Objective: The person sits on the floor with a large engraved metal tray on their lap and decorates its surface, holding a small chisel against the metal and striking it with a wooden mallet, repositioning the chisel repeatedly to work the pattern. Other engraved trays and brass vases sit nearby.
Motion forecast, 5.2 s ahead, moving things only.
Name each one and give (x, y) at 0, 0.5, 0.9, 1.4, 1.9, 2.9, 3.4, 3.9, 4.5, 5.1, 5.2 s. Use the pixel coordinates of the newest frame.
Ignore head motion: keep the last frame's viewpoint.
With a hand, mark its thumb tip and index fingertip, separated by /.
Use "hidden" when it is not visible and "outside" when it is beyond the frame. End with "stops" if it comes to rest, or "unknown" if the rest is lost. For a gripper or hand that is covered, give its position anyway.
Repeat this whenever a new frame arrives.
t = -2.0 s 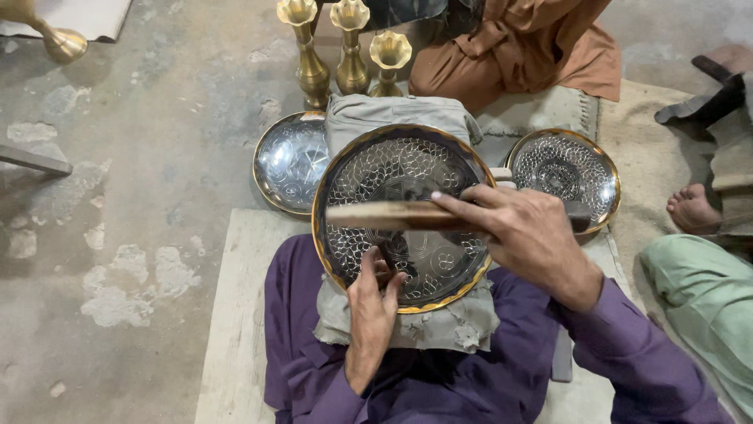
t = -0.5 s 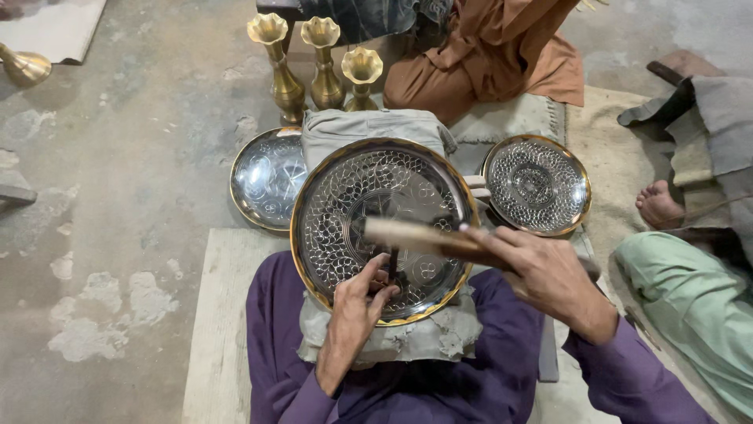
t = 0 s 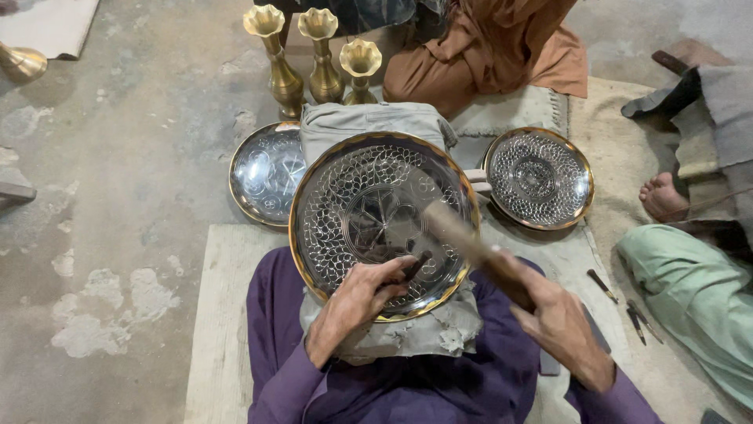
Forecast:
wooden mallet: (500, 270) (499, 323) (535, 339) (505, 304) (532, 307) (502, 214) (476, 231) (421, 200) (422, 206) (476, 227) (466, 216)
small chisel: (413, 270) (421, 284) (413, 291) (415, 269) (422, 281) (397, 260) (374, 262) (369, 266) (373, 263) (394, 258) (396, 259)
left hand: (405, 291)/(415, 256) (405, 300)/(429, 273) (402, 304)/(427, 283) (409, 288)/(425, 253) (408, 294)/(434, 271) (391, 279)/(392, 243) (387, 276)/(370, 247) (388, 278)/(363, 258) (390, 278)/(367, 253) (394, 280)/(388, 246) (397, 281)/(391, 245)
right hand: (512, 308)/(504, 248) (507, 361)/(510, 310) (501, 355)/(522, 330) (508, 355)/(520, 306) (506, 336)/(520, 316) (498, 261)/(513, 202) (504, 247)/(465, 201) (466, 231)/(430, 176) (463, 227)/(420, 183) (501, 232)/(459, 202) (499, 243)/(469, 194)

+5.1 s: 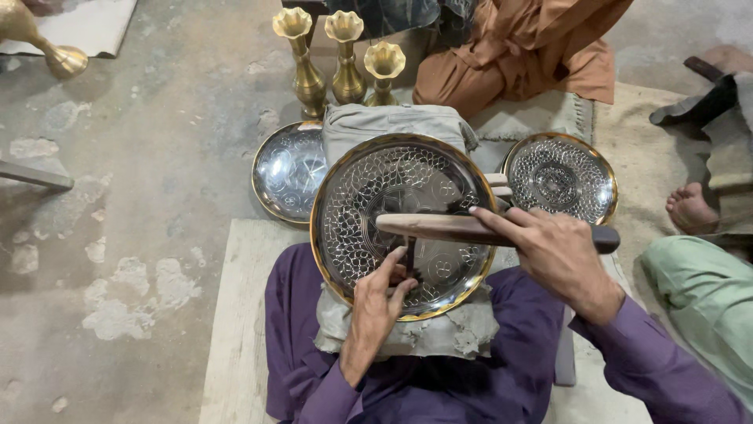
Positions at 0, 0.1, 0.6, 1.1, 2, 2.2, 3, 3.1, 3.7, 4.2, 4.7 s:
wooden mallet: (494, 231) (484, 220) (508, 256) (531, 288) (529, 302) (528, 297) (534, 284) (524, 276) (507, 255) (493, 231) (484, 222)
small chisel: (409, 259) (412, 260) (428, 267) (431, 276) (435, 265) (437, 271) (435, 270) (431, 265) (427, 262) (409, 257) (400, 261)
left hand: (409, 281)/(404, 246) (412, 282)/(407, 245) (419, 288)/(428, 252) (420, 297)/(441, 266) (423, 286)/(440, 252) (422, 288)/(445, 258) (422, 288)/(440, 254) (419, 286)/(434, 250) (416, 282)/(428, 246) (409, 278)/(403, 243) (402, 280)/(392, 245)
right hand: (519, 238)/(477, 206) (516, 248)/(488, 198) (528, 289)/(525, 244) (528, 308)/(538, 286) (521, 341)/(542, 305) (530, 340)/(543, 305) (522, 316)/(540, 289) (525, 314)/(529, 279) (535, 292)/(521, 240) (530, 271)/(507, 216) (521, 250)/(483, 199)

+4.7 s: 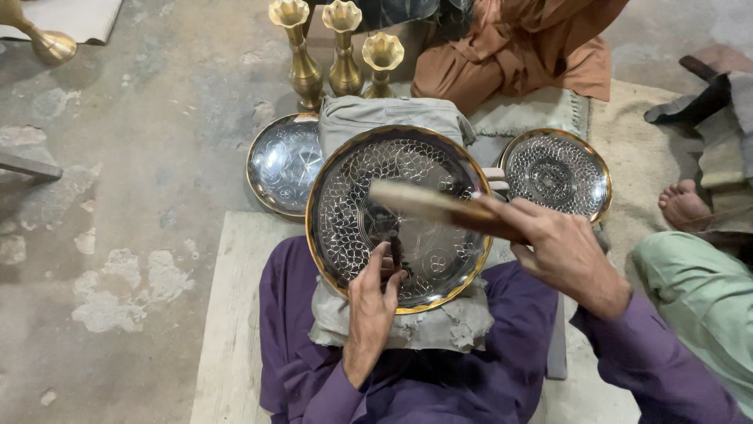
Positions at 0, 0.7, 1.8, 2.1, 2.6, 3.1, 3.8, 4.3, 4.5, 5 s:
wooden mallet: (480, 217) (461, 205) (484, 230) (495, 233) (490, 243) (508, 250) (553, 279) (514, 287) (518, 278) (503, 287)
small chisel: (395, 256) (382, 259) (410, 255) (418, 254) (421, 256) (428, 258) (426, 269) (425, 258) (428, 254) (433, 269)
left hand: (397, 274)/(388, 239) (401, 270)/(379, 246) (408, 275)/(404, 239) (412, 277)/(414, 240) (414, 276)/(420, 240) (418, 281)/(429, 246) (418, 291)/(440, 259) (414, 274)/(428, 241) (419, 270)/(436, 237) (425, 281)/(452, 261)
right hand: (516, 245)/(479, 194) (486, 225)/(458, 180) (510, 242)/(472, 205) (524, 258)/(504, 212) (522, 268)/(499, 225) (524, 293)/(519, 238) (523, 305)/(534, 280) (523, 325)/(531, 291) (526, 322)/(534, 286) (512, 321)/(518, 295)

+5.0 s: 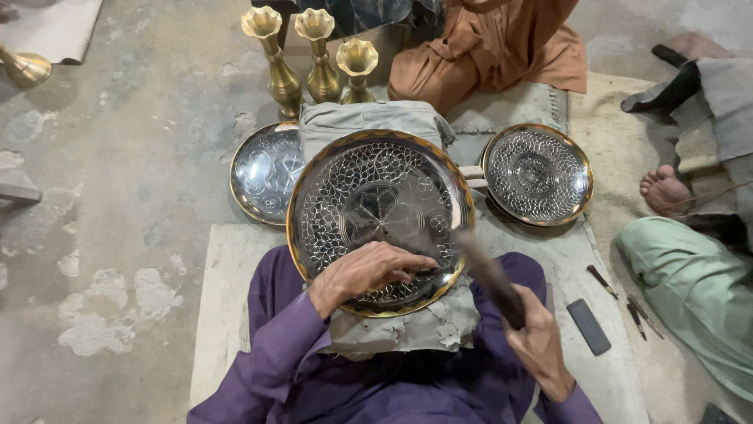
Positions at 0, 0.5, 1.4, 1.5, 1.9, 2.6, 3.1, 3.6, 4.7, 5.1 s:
wooden mallet: (493, 283) (483, 274) (473, 222) (461, 196) (466, 219) (523, 284) (470, 374) stops
small chisel: (421, 270) (413, 263) (398, 251) (397, 252) (383, 252) (265, 274) (308, 293) (310, 275) (244, 299) (227, 230)
left hand: (414, 282)/(439, 261) (405, 278)/(426, 248) (394, 270)/(394, 235) (394, 272)/(393, 237) (388, 270)/(377, 240) (293, 276)/(271, 267) (326, 282)/(334, 300) (327, 265)/(327, 295) (256, 253)/(270, 269) (262, 214)/(251, 198)
right hand: (504, 316)/(508, 290) (509, 309)/(502, 279) (505, 237)/(472, 197) (494, 240)/(479, 182) (493, 225)/(450, 193) (503, 316)/(517, 280) (496, 288)/(492, 275) (461, 285)/(461, 272) (476, 282)/(474, 274) (492, 278)/(489, 272)

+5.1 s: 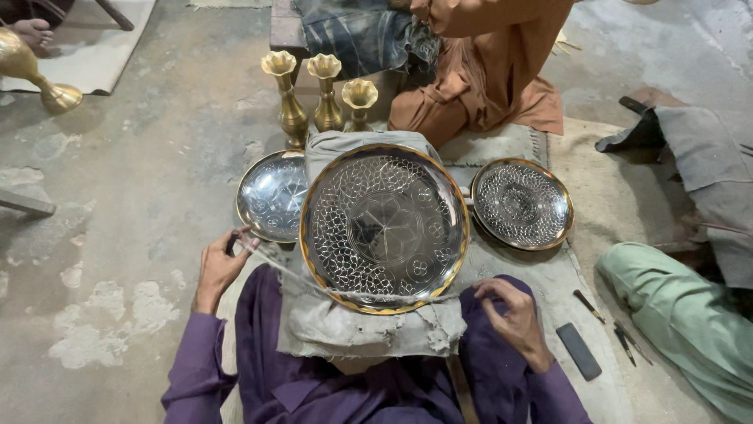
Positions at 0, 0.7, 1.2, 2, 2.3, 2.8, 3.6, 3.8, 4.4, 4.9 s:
wooden mallet: (461, 392) (461, 392) (461, 392) (461, 392) (461, 392) (461, 392) (493, 343) (531, 266) (431, 207) (421, 199)
small chisel: (231, 245) (228, 321) (217, 331) (198, 347) (270, 303) (239, 291) (373, 263) (376, 268) stops
thin grey rope: (353, 296) (343, 304) (335, 305) (331, 306) (350, 303) (342, 310) (327, 290) stops
left hand: (265, 231)/(256, 217) (244, 275)/(246, 285) (256, 258)/(263, 280) (233, 326)/(224, 317) (304, 293)/(296, 276) (249, 289)/(256, 281) (387, 279)/(362, 245) (389, 280)/(371, 253) (389, 281)/(365, 255) (389, 280)/(373, 251)
right hand: (483, 300)/(480, 294) (457, 307)/(448, 298) (462, 314)/(450, 302) (450, 329)/(437, 312) (420, 329)/(416, 313) (487, 332)/(485, 316) (493, 368)/(496, 344) (517, 321)/(538, 275) (465, 238)/(426, 199) (465, 228)/(427, 195)

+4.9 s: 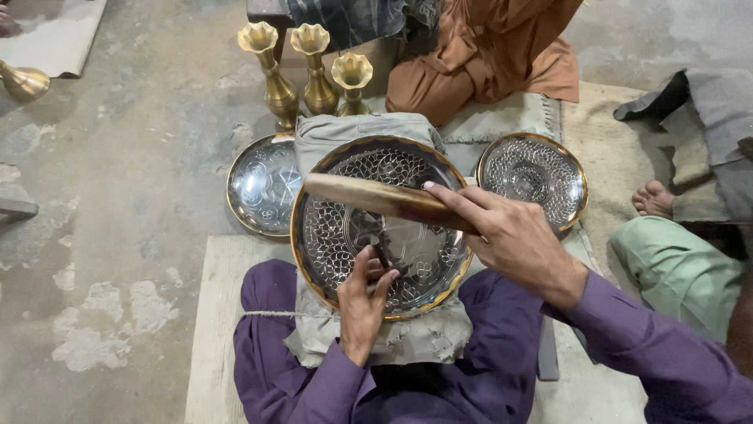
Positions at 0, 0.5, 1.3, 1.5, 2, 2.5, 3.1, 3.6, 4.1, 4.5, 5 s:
wooden mallet: (424, 208) (467, 222) (494, 245) (491, 247) (490, 263) (507, 263) (490, 273) (484, 282) (486, 250) (455, 217) (454, 223)
small chisel: (381, 258) (400, 254) (403, 260) (409, 258) (415, 263) (399, 245) (422, 262) (416, 262) (404, 251) (375, 256) (363, 268)
left hand: (392, 271)/(374, 243) (402, 274)/(398, 238) (403, 279)/(401, 239) (404, 279)/(405, 241) (407, 281)/(417, 245) (402, 264)/(398, 228) (411, 276)/(431, 249) (409, 274)/(432, 250) (398, 266)/(402, 234) (388, 268)/(372, 240) (386, 271)/(366, 254)
right hand: (472, 222)/(429, 188) (499, 260)/(471, 209) (521, 264)/(484, 221) (509, 270)/(489, 217) (512, 288)/(503, 233) (514, 305)/(522, 257) (513, 313)/(517, 274) (500, 306)/(509, 278) (517, 268)/(504, 224) (487, 228)/(455, 187) (466, 220)/(412, 193)

